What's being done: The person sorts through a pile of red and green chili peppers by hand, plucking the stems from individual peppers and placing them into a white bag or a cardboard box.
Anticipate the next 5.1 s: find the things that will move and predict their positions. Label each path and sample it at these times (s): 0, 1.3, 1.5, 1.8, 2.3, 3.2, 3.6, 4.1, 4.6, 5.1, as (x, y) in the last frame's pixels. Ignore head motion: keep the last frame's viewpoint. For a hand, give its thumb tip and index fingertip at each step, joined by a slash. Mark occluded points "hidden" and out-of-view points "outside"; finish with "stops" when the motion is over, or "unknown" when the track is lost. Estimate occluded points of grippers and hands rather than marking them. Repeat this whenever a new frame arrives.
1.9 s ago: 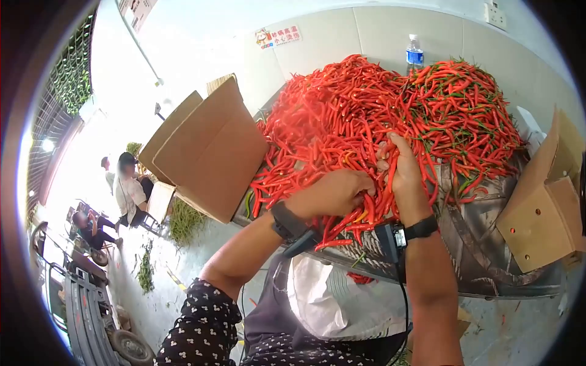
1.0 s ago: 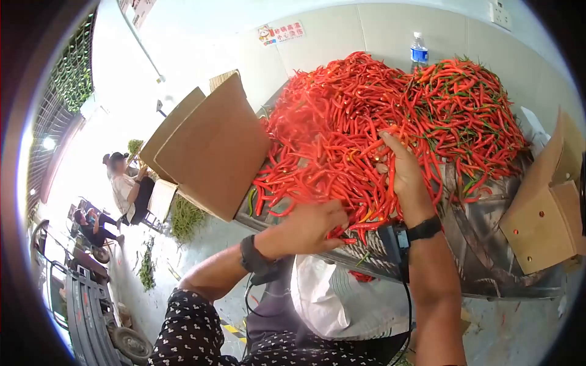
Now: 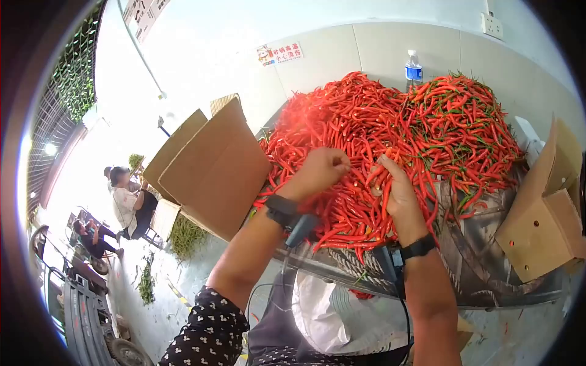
bunch of red chili peppers: (385, 183) (391, 177) (382, 180) (387, 177) (386, 179) (381, 181) (384, 181) (383, 184) (382, 186) (389, 169)
left hand: (349, 171)/(346, 172) (353, 176)/(357, 171) (359, 166)/(360, 165) (345, 178)/(348, 175) (335, 192)/(336, 190) (329, 158)/(330, 156) (323, 175)/(325, 162) (316, 175)/(315, 167) (331, 169)/(329, 170) (318, 202)/(316, 199)
right hand: (385, 156)/(380, 161) (395, 155)/(391, 161) (383, 157)/(380, 161) (388, 157)/(384, 157) (386, 157)/(383, 158) (376, 161)/(375, 160) (379, 160)/(376, 160) (373, 160)/(368, 165) (367, 167)/(362, 167) (345, 183)/(341, 174)

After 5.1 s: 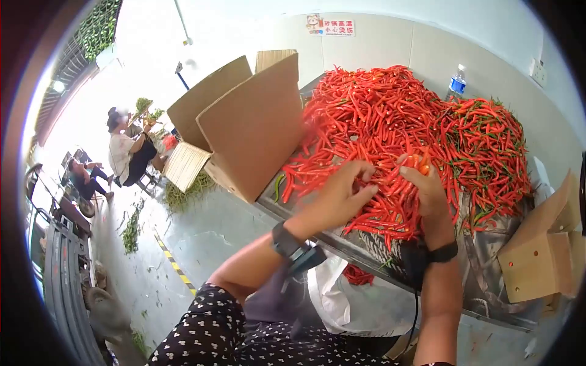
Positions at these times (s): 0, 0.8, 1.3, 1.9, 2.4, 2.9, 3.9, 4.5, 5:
bunch of red chili peppers: (416, 167) (349, 285) (356, 277) stops
bunch of red chili peppers: hidden hidden hidden hidden hidden (409, 162) (412, 169) (420, 180) (419, 180)
left hand: (374, 182)/(372, 178) (303, 319)/(299, 308) (305, 217)/(307, 213) (366, 158)/(365, 148) (356, 163)/(357, 156) (406, 163)/(405, 164) (399, 175)/(398, 170) (392, 171)/(386, 168) (395, 156)/(386, 156)
right hand: (402, 171)/(398, 161) (337, 300)/(335, 280) (377, 194)/(375, 191) (414, 162)/(407, 162) (410, 168)/(404, 166) (416, 161)/(407, 160) (422, 162)/(415, 164) (429, 163)/(423, 167) (423, 163)/(420, 165)

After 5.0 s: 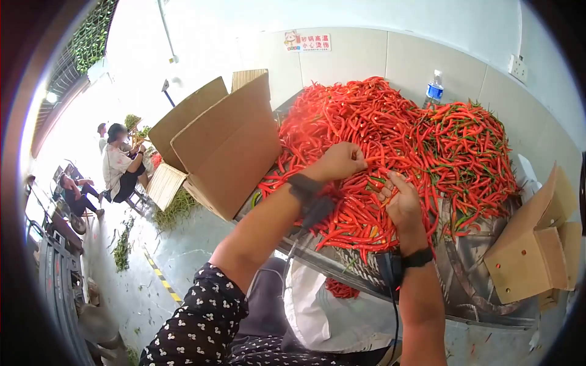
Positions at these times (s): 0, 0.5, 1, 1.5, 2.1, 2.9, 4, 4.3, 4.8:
bunch of red chili peppers: (392, 190) (392, 188) (398, 189) (406, 188) stops
green chili pepper: hidden hidden hidden hidden hidden (359, 164) (355, 155) (294, 179) hidden
left hand: (367, 168)/(358, 169) (369, 188)/(364, 183) (333, 168)/(333, 165) (368, 191)/(371, 188) (377, 184)/(380, 180) (353, 169)/(353, 170) (353, 164)/(353, 169) (304, 149)/(308, 151) (328, 162)/(336, 157)
right hand: (395, 173)/(393, 175) (402, 170)/(397, 178) (409, 172)/(402, 175) (416, 173)/(409, 175) (419, 174)/(411, 176) (417, 174)/(409, 176) stops

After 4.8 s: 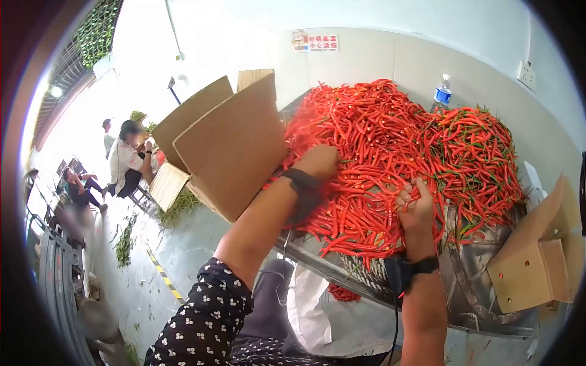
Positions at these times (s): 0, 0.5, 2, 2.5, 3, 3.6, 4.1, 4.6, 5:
thin dark green chili pepper: hidden (396, 162) (478, 339) hidden hidden hidden hidden hidden hidden
left hand: (334, 165)/(342, 160) (402, 176)/(396, 179) (503, 316)/(503, 309) (371, 166)/(376, 159) (368, 200)/(377, 195) (384, 178)/(384, 174) (410, 180)/(409, 180) (394, 180)/(389, 180) (407, 171)/(404, 169)
right hand: (420, 179)/(416, 181) (412, 174)/(403, 178) (408, 177)/(405, 181) (414, 177)/(411, 180) (419, 178)/(416, 180) (420, 178)/(419, 181) (420, 177)/(414, 180) (421, 178)/(414, 181) (413, 177)/(408, 175)

